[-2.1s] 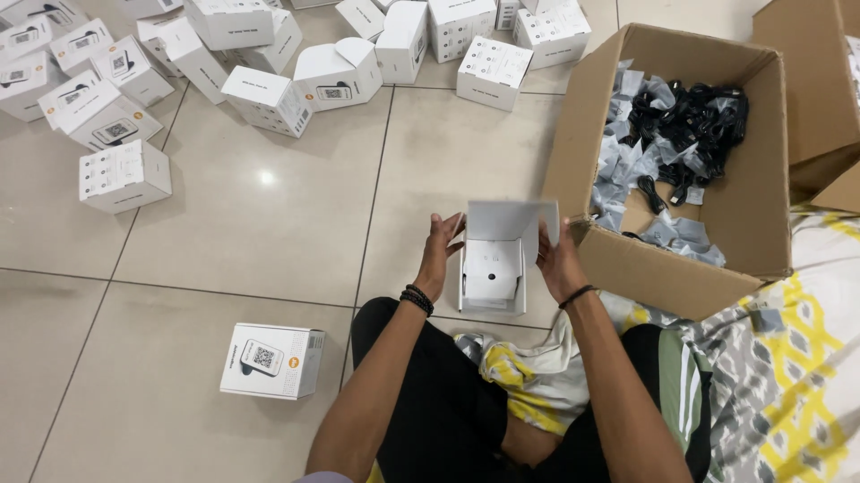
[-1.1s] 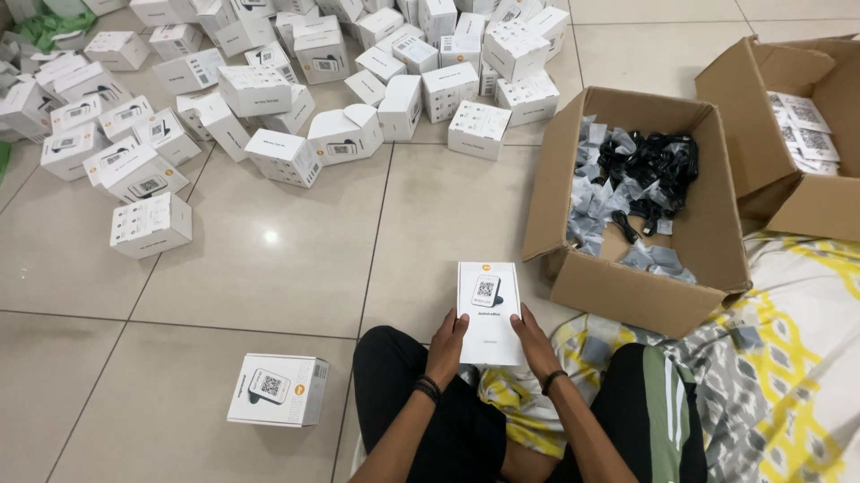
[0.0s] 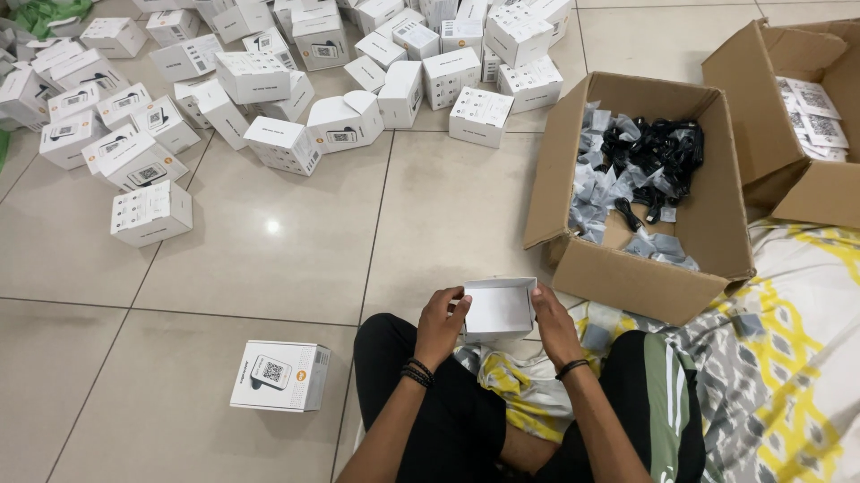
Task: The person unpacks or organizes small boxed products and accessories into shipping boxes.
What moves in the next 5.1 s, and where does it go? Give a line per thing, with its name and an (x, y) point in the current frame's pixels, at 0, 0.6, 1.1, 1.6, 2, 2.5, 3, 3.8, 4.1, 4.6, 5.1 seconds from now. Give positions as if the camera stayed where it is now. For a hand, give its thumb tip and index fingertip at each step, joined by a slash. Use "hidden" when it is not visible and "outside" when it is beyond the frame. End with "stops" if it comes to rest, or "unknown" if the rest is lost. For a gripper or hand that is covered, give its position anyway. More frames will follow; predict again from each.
white product box: (499, 309) (497, 305) (542, 283) (806, 282) outside stops
white product box: (279, 376) (279, 376) (279, 376) (279, 376) (279, 376) (279, 376) (292, 358) (287, 390) (295, 348) (455, 275) (507, 283)
left hand: (469, 298)/(463, 293) (471, 319)/(459, 291) (517, 299)/(508, 281) (811, 304)/(795, 267) (778, 318)/(771, 292) (536, 277)/(531, 261) (319, 375)/(296, 361) (265, 424)/(256, 425) (247, 377)/(225, 370) (419, 282)/(396, 258) (494, 346)/(482, 304)
right hand: (538, 290)/(532, 282) (523, 310)/(530, 295) (588, 300)/(596, 280) outside (852, 306)/(853, 305) (547, 261)/(541, 257) (310, 350)/(308, 331) (307, 379)/(301, 345) (324, 334)/(326, 314) (486, 290)/(478, 278) (522, 301)/(519, 312)

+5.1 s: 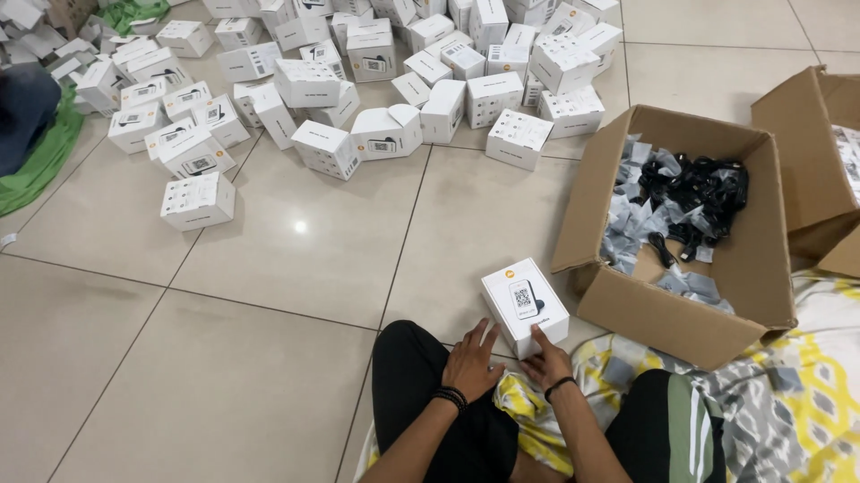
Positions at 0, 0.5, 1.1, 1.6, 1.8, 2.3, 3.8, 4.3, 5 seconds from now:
white cardboard insert: hidden hidden hidden (518, 318) (524, 318) (520, 317) (405, 297) stops
coiled black cable: (661, 248) (661, 248) (661, 248) (661, 248) (661, 248) (661, 248) (661, 225) (655, 238) (655, 220)
left hand: (504, 369)/(497, 325) (485, 360)/(494, 326) (514, 327)/(514, 316) (527, 281)/(530, 266) (519, 315)/(518, 306) (511, 321)/(514, 297) (624, 246)/(618, 212) (615, 237)/(620, 210) (626, 239)/(625, 222)
right hand: (537, 327)/(533, 337) (506, 353)/(508, 346) (514, 366)/(515, 337) (512, 366)/(509, 350) (512, 369)/(509, 357) (511, 374)/(509, 358) (671, 228)/(674, 227) (659, 250)/(669, 241) (645, 223)/(643, 231)

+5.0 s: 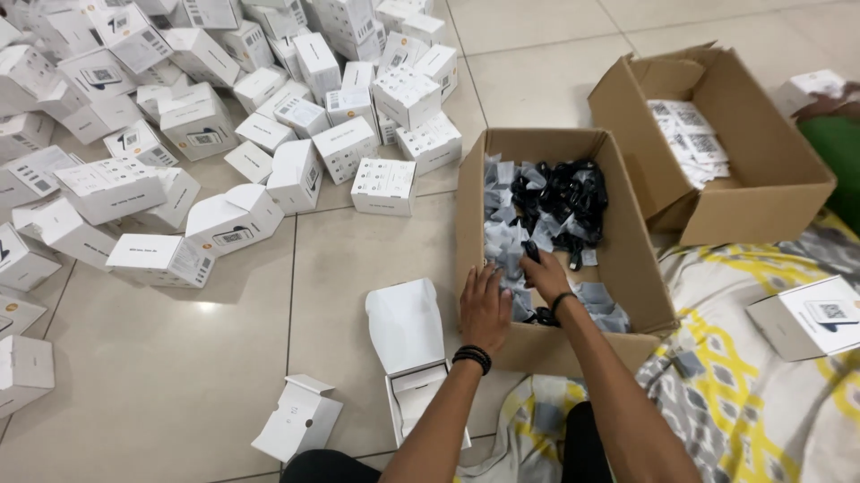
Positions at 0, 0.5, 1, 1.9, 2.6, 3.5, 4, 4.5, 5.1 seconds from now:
white product box: (418, 376) (418, 376) (418, 376) (418, 376) (418, 376) (422, 391) (419, 395) (414, 400) (400, 412)
coiled black cable: (531, 251) (461, 395) (443, 407) (408, 430) hidden hidden hidden hidden hidden
small accessory in gray plastic bag: (511, 287) (405, 406) (376, 428) (414, 459) (426, 442) (431, 409) stops
left hand: (504, 293)/(498, 274) (417, 422)/(420, 423) (385, 461)/(377, 448) (407, 452)/(414, 447) (406, 440)/(419, 434) (411, 448)/(404, 410) (409, 449)/(403, 411) (404, 455)/(398, 411) (280, 472)/(274, 468)
right hand: (522, 258)/(523, 266) (453, 410)/(456, 405) (402, 452)/(398, 435) outside/(413, 440) (433, 462)/(432, 450) (436, 410)/(435, 418) (436, 408)/(435, 411) (437, 419)/(445, 398) (326, 415)/(323, 383)

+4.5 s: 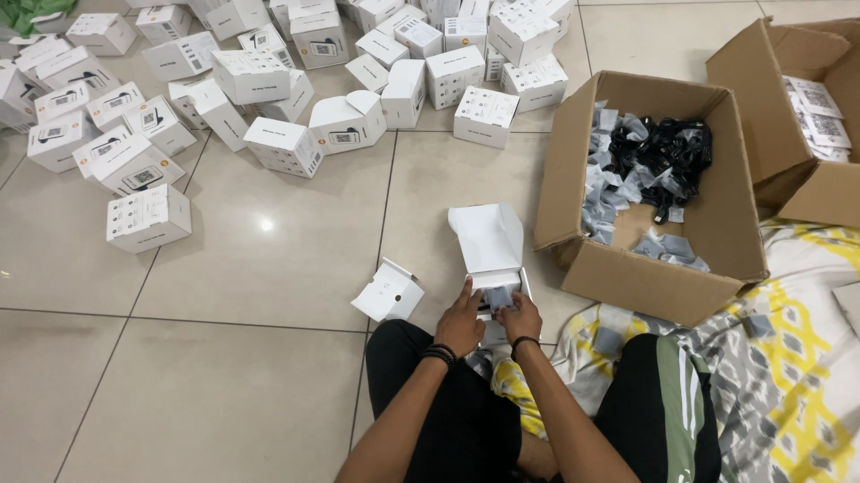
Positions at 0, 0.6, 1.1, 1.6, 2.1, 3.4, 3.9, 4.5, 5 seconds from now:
white cardboard insert: (387, 291) (379, 287) (430, 268) (495, 299) (492, 301) (489, 294) (486, 293) (478, 295) (478, 295)
left hand: (475, 324)/(474, 290) (371, 313)/(360, 315) (420, 292)/(405, 275) (462, 312)/(466, 293) (462, 320)/(465, 305) (485, 315)/(485, 296) (483, 311)/(483, 294) (451, 234)/(451, 240) (428, 246)/(449, 253)
right hand: (503, 308)/(512, 295) (406, 287)/(407, 261) (455, 288)/(467, 263) (523, 305)/(530, 291) (519, 318)/(527, 304) (512, 335)/(520, 295) (510, 336)/(518, 293) (522, 237)/(508, 244) (534, 255)/(515, 259)

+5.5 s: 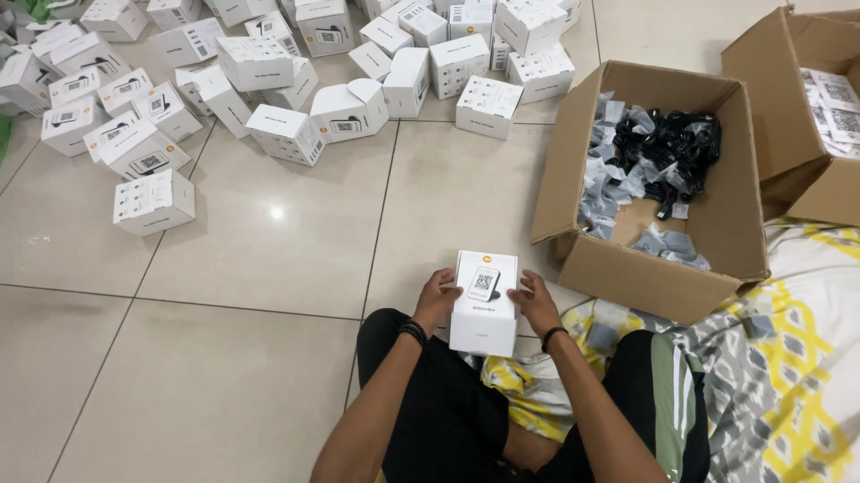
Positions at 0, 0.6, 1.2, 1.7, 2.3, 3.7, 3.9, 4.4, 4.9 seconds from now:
white product box: (485, 301) (490, 293) (502, 301) (503, 301) (501, 299) (499, 303) (500, 304) (501, 304) (508, 321)
left hand: (462, 287)/(454, 271) (463, 287)/(458, 284) (475, 282)/(469, 280) (476, 279)/(471, 283) (474, 278)/(469, 279) (477, 286)/(469, 278) (478, 292)/(470, 279) (482, 314)/(466, 282) (487, 339)/(471, 298)
right hand: (511, 289)/(523, 273) (521, 288)/(524, 280) (540, 279)/(536, 269) (545, 274)/(537, 267) (541, 270)/(531, 265) (538, 279)/(531, 273) (539, 285)/(530, 276) (534, 319)/(529, 293) (537, 296)/(534, 293)

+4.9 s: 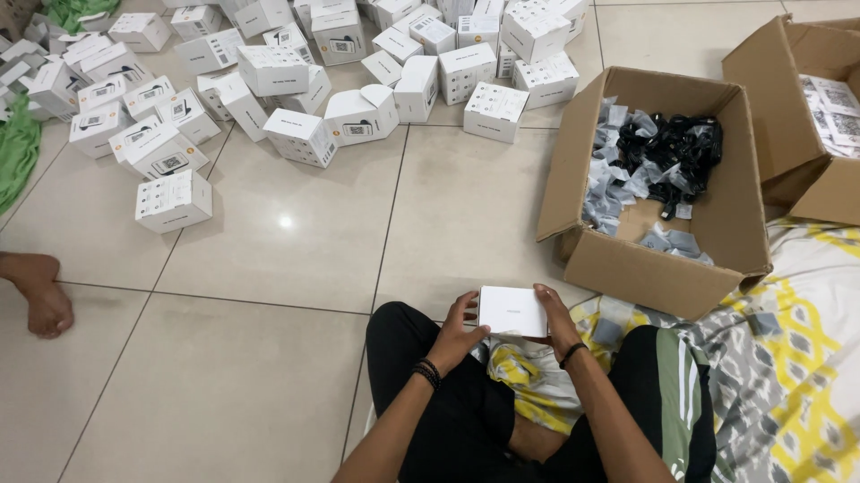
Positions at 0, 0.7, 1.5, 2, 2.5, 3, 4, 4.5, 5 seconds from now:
white product box: (512, 313) (570, 265) (856, 314) outside outside hidden hidden hidden hidden
white product box: (173, 201) (173, 201) (173, 201) (173, 201) (173, 201) (173, 201) (173, 201) (454, 174) (476, 254)
left hand: (491, 329)/(476, 291) (532, 273)/(524, 255) (741, 301)/(734, 286) (690, 305)/(687, 298) (602, 274)/(599, 267) (462, 258)/(461, 253) (429, 196)/(408, 179) (451, 194)/(439, 178) (474, 286)/(457, 261)
right hand: (540, 288)/(537, 287) (603, 288)/(611, 250) outside/(843, 337) outside (635, 251)/(628, 246) (484, 248)/(478, 244) (458, 215)/(471, 190) (457, 209)/(471, 183) (502, 257)/(515, 248)

